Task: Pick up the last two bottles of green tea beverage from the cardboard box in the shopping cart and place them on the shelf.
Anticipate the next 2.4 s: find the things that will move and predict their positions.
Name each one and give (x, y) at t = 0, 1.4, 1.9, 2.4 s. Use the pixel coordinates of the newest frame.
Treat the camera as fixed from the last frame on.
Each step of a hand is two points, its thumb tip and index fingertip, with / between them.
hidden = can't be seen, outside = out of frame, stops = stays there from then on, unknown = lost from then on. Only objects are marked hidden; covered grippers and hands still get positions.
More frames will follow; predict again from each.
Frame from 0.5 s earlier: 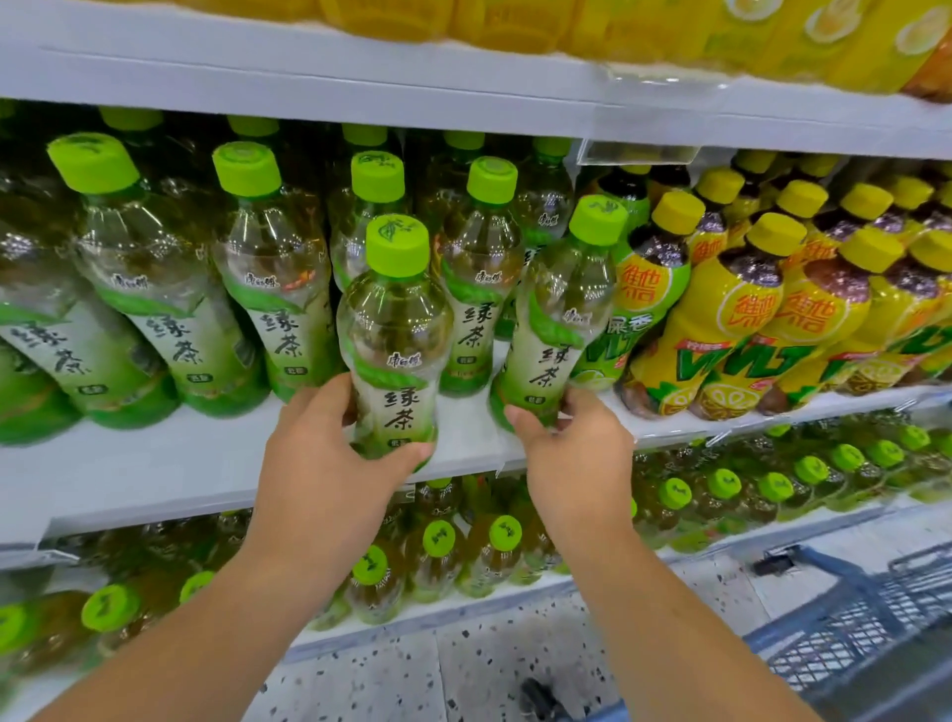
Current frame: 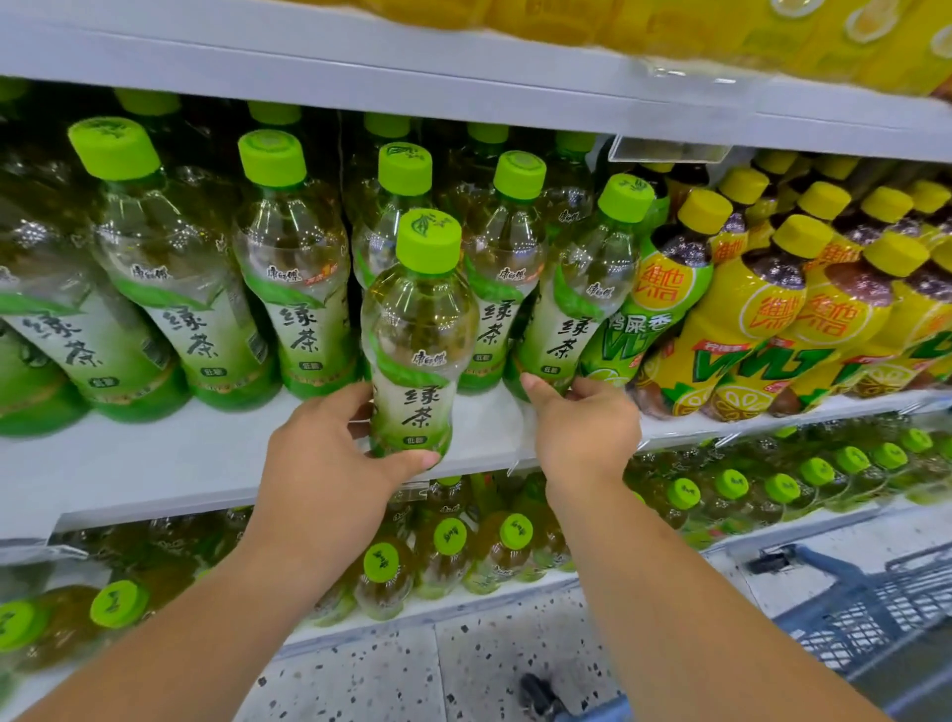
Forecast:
green tea bottle with green cap: (419, 341) (120, 378) outside outside
green tea bottle with green cap: (580, 293) (307, 397) stops
left hand: (436, 450)/(403, 397) (145, 513)/(106, 470) outside outside
right hand: (534, 368)/(565, 381) (64, 493)/(90, 414) outside outside

